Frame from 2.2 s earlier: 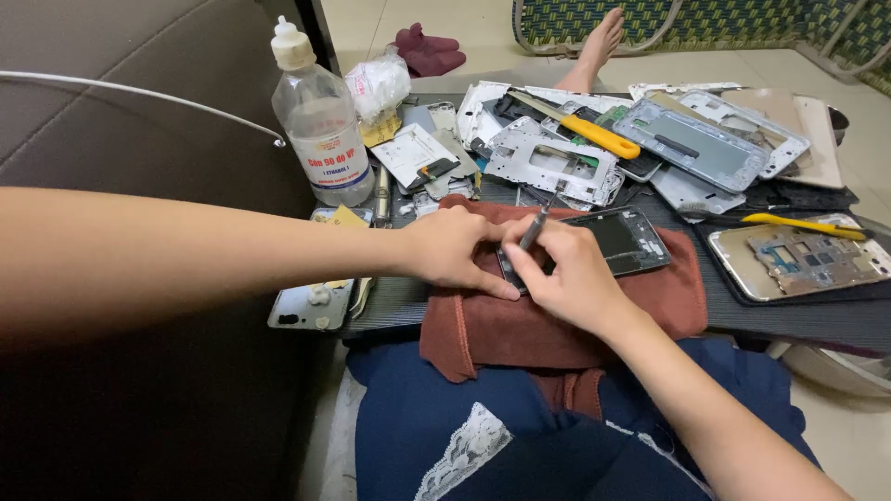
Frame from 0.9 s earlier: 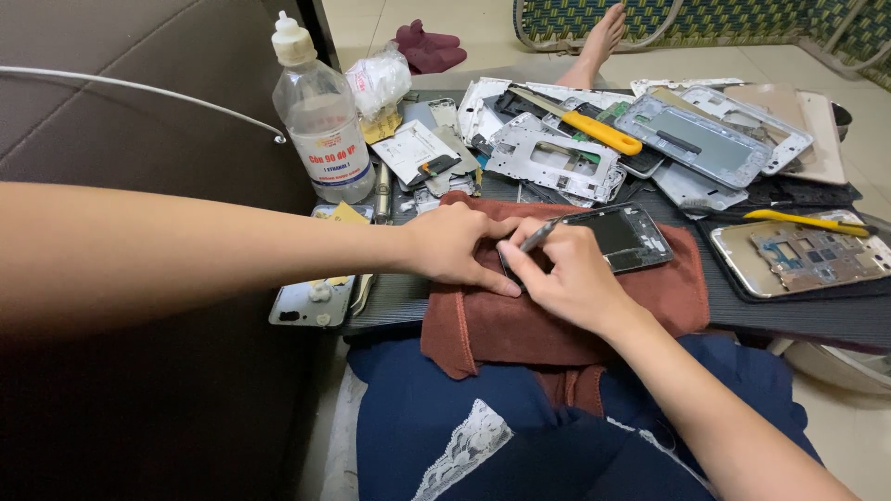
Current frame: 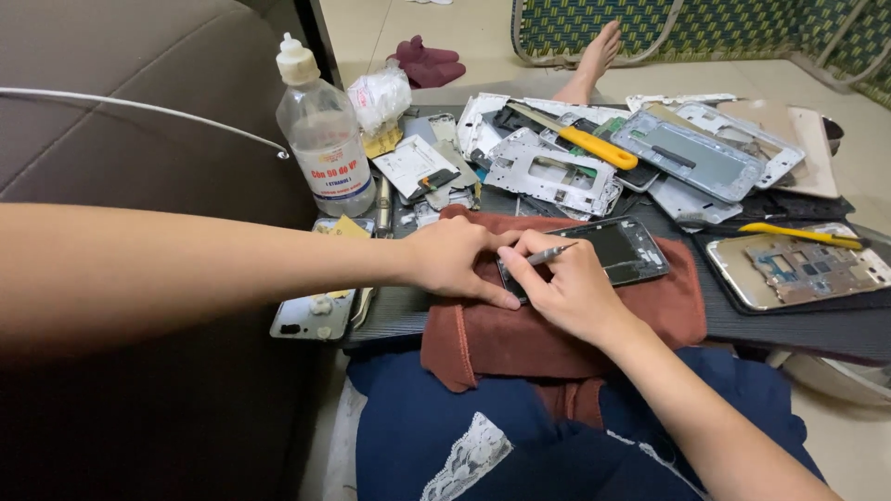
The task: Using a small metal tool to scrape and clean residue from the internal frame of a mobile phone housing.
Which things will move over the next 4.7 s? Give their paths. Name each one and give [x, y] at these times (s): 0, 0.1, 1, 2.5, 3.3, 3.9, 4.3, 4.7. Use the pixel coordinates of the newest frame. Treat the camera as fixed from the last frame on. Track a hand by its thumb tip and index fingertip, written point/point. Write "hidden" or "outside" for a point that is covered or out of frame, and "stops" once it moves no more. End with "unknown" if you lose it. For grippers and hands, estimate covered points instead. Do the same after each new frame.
right hand: [499, 247]/[511, 276] [501, 247]/[513, 278] [508, 256]/[527, 281] [511, 249]/[528, 276] [509, 249]/[530, 281] [502, 260]/[518, 286] [502, 256]/[519, 285] [502, 252]/[511, 280]

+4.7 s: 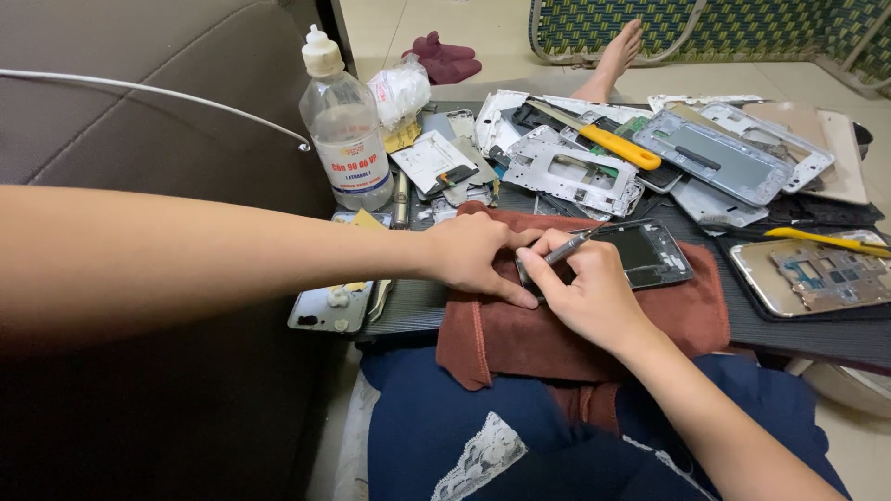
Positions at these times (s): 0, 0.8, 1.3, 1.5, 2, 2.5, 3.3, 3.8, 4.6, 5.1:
right hand: [522, 249]/[531, 277] [520, 258]/[533, 289] [521, 256]/[534, 284] [519, 263]/[533, 287] [517, 260]/[525, 281] [517, 264]/[525, 282] [518, 257]/[530, 276] [530, 253]/[540, 256] [535, 245]/[538, 255] [534, 250]/[534, 264]

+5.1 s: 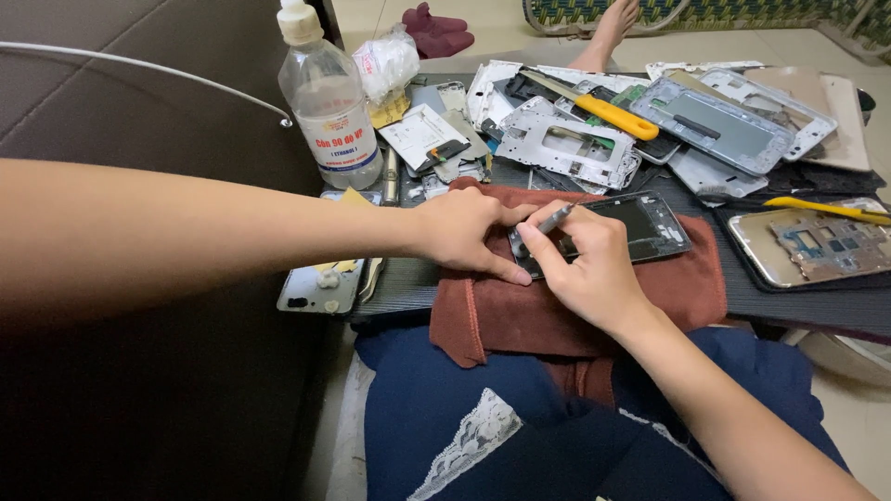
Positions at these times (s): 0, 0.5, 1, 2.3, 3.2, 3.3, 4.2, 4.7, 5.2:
small gray metal screwdriver: [550, 223] [556, 219] [565, 212] [571, 212] [556, 219] [559, 218] [568, 218] [562, 225] [585, 196]
right hand: [525, 223]/[525, 238] [531, 221]/[531, 236] [540, 214]/[539, 229] [542, 211]/[536, 224] [530, 223]/[530, 211] [534, 220]/[537, 201] [543, 216]/[569, 163] [537, 229]/[555, 184] [577, 179]/[565, 195]

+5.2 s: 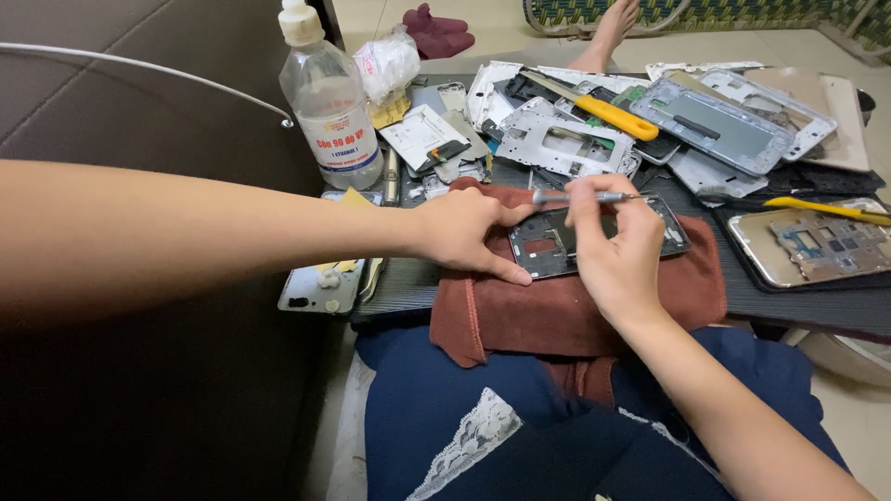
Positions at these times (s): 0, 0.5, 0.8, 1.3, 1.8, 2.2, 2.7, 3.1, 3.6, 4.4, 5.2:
small gray metal screwdriver: [585, 196] [577, 206] [562, 214] [559, 214] [563, 212] [555, 215] [554, 214] [549, 221] [553, 218] [564, 220] [559, 227]
left hand: [528, 288]/[525, 213] [530, 289]/[528, 215] [528, 290]/[527, 216] [521, 285]/[525, 218] [520, 285]/[523, 222] [519, 284]/[516, 230] [523, 287]/[514, 239] [522, 288]/[524, 223] [522, 286]/[522, 224] [526, 291]/[525, 216] [527, 289]/[525, 215]
right hand: [577, 179]/[564, 194] [576, 188]/[574, 169] [547, 207]/[601, 141] [536, 225]/[589, 146] [545, 216]/[597, 150] [534, 225]/[588, 149] [518, 218]/[519, 225] [517, 222]/[516, 232] [521, 222]/[521, 236] [533, 217]/[536, 246] [526, 224]/[531, 252]

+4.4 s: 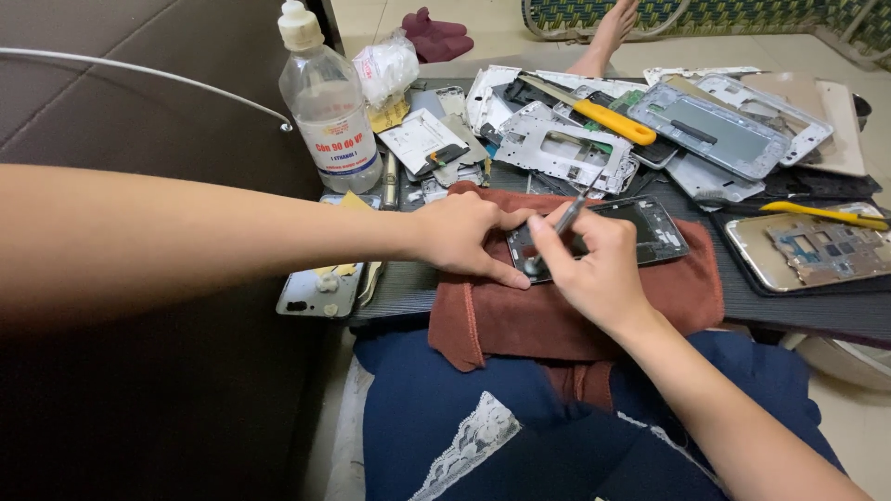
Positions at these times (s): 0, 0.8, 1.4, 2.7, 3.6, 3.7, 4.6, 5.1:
small gray metal screwdriver: [564, 223] [559, 229] [557, 235] [554, 238] [565, 227] [570, 223] [589, 208] [584, 217]
right hand: [532, 219]/[535, 248] [526, 226]/[531, 254] [523, 232]/[526, 256] [520, 234]/[524, 259] [531, 227]/[531, 214] [540, 221]/[540, 210] [564, 210]/[561, 215] [547, 217]/[550, 225]

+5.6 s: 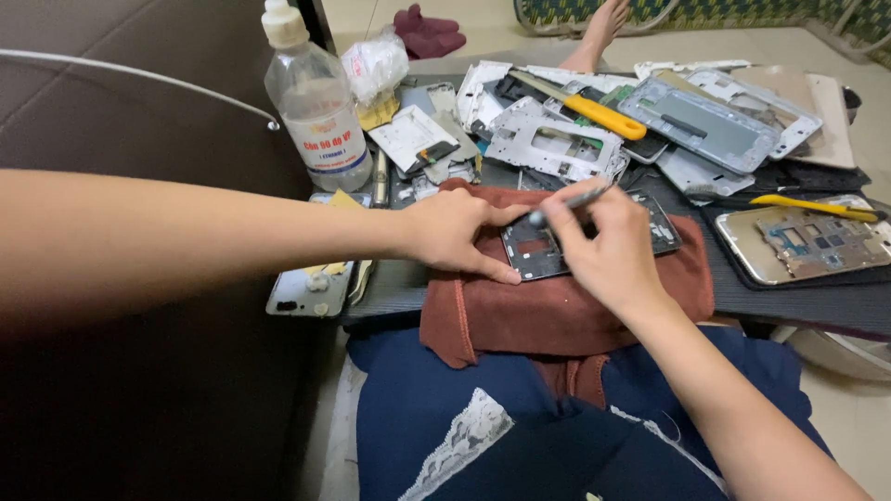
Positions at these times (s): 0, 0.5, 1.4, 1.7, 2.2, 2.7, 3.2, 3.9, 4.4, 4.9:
small gray metal screwdriver: [574, 203] [572, 210] [570, 206] [571, 206] [573, 207] [572, 208] [572, 205] [601, 183] [585, 180] [574, 182]
left hand: [521, 283]/[525, 208] [429, 274]/[442, 223] [433, 291]/[460, 241] [421, 271]/[427, 236] [444, 284]/[479, 230] [418, 306]/[459, 253] [428, 291]/[460, 238] [431, 294]/[495, 240] [427, 289]/[510, 255] [425, 291]/[505, 261]
right hand: [551, 204]/[549, 209] [545, 214]/[541, 223] [540, 209]/[535, 220] [541, 209]/[535, 220] [542, 207]/[537, 210] [539, 212]/[538, 214] [543, 207]/[539, 207] [581, 184]/[584, 183] [567, 176]/[568, 179] [552, 186]/[559, 181]

